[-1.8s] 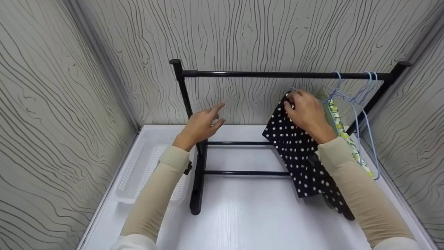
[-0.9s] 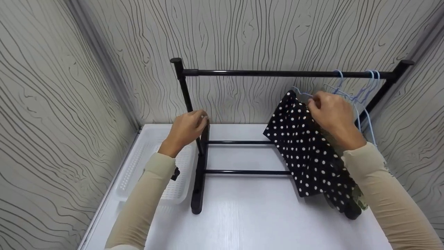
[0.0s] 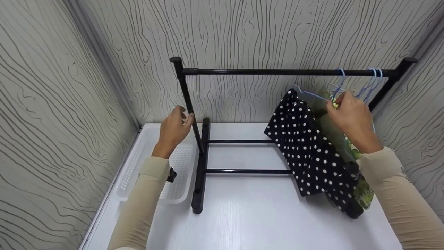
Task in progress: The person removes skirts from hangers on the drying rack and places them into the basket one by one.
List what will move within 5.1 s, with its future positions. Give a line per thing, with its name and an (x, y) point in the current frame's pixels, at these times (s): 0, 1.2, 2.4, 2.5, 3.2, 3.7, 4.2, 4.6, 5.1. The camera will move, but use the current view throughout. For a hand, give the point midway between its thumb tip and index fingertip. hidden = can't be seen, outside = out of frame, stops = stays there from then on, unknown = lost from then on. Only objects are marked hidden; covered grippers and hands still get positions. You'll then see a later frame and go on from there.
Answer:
black polka dot skirt: (309, 149) (302, 143) (292, 140) (290, 139) (287, 141) (284, 143) (278, 144) (276, 144) (270, 143)
light blue wire hanger: (334, 99) (329, 109) (318, 110) (317, 109) (313, 109) (309, 110) (304, 109) (301, 110) (297, 110)
left hand: (195, 119) (200, 117) (199, 122) (198, 123) (199, 123) (209, 131) (230, 145) (243, 151) (255, 155)
right hand: (338, 108) (327, 108) (317, 109) (315, 108) (310, 107) (306, 106) (303, 107) (298, 106) (294, 105)

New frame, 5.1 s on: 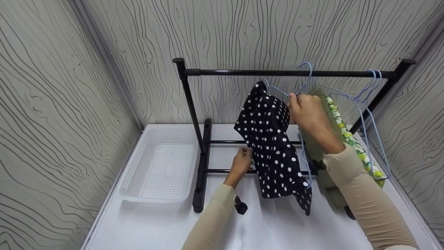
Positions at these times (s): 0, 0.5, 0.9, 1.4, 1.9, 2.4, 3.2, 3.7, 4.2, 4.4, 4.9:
black polka dot skirt: (271, 144) (271, 144) (269, 145) (269, 146) (269, 148) (266, 147) (259, 147) (256, 145) stops
light blue wire hanger: (298, 110) (298, 111) (298, 111) (297, 113) (300, 115) (300, 118) (297, 121) stops
left hand: (256, 155) (256, 155) (253, 155) (247, 150) (243, 145) (239, 141) (231, 132) (228, 129) (226, 126) (225, 126) (219, 122)
right hand: (295, 106) (294, 107) (294, 108) (297, 110) (301, 112) (302, 116) (298, 120) (298, 121) (299, 122) stops

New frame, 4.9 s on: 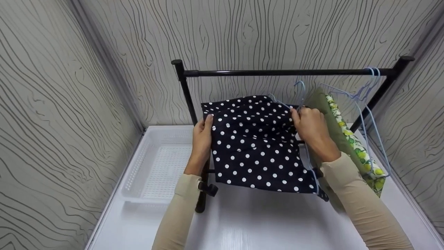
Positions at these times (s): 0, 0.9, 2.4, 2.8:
black polka dot skirt: (255, 145) (255, 144) (251, 140) (245, 139)
left hand: (220, 123) (219, 122) (211, 112) (204, 109)

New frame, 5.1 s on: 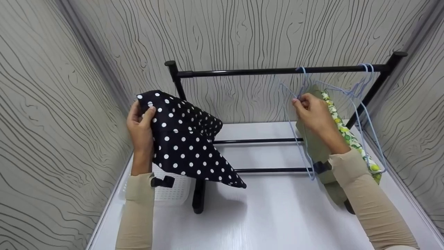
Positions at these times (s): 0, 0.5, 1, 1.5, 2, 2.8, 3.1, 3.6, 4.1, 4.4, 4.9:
black polka dot skirt: (182, 140) (176, 138) (173, 138) (169, 141) (165, 143) (160, 144) (157, 143) (150, 143) (137, 146) (132, 146) (146, 153)
light blue wire hanger: (297, 112) (288, 112) (279, 112) (268, 113) (263, 113) (253, 115) stops
left hand: (156, 108) (146, 107) (138, 108) (132, 110) (124, 115) (116, 118) (113, 118) (102, 119) (96, 118) (98, 118) (122, 121)
right hand: (300, 108) (289, 109) (279, 108) (269, 109) (264, 108) (256, 113) (257, 116) (265, 114) (289, 110) (301, 108) (306, 110)

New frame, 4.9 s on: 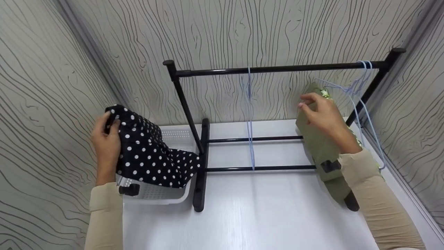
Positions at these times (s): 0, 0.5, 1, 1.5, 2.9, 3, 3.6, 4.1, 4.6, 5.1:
black polka dot skirt: (146, 153) (155, 162) (166, 166) (171, 165) (164, 157) (164, 156) (161, 158) (162, 159) (162, 163) (162, 163)
olive green skirt: (322, 146) (322, 146) (322, 146) (322, 146) (322, 146) (322, 146) (310, 134) (309, 137) (308, 139) (302, 139)
light blue wire hanger: (354, 106) (354, 106) (354, 106) (354, 106) (353, 102) (353, 102) (342, 106) (337, 108) (334, 107) (332, 107)
left hand: (121, 121) (145, 131) (163, 139) (174, 149) (183, 169) (183, 169) (181, 166) (185, 165) (186, 159) (186, 159)
right hand: (305, 107) (304, 109) (310, 108) (318, 107) (357, 104) (358, 103) (347, 104) (342, 97) (334, 100) (332, 102)

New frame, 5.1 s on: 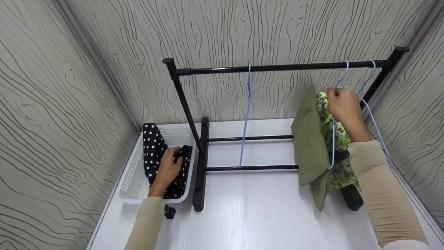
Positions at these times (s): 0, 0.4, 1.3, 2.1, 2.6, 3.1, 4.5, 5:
olive green skirt: (310, 144) (304, 141) (299, 140) (288, 142) (283, 144) (276, 145) (267, 148) (267, 151)
light blue wire hanger: (334, 106) (329, 106) (323, 104) (311, 106) (305, 108) (297, 109) (289, 113) (292, 116)
left hand: (186, 158) (191, 157) (212, 162) (231, 159) (241, 157) (251, 159) (256, 160) (249, 157)
right hand: (334, 101) (330, 99) (322, 98) (308, 102) (301, 104) (294, 105) (286, 110) (291, 114)

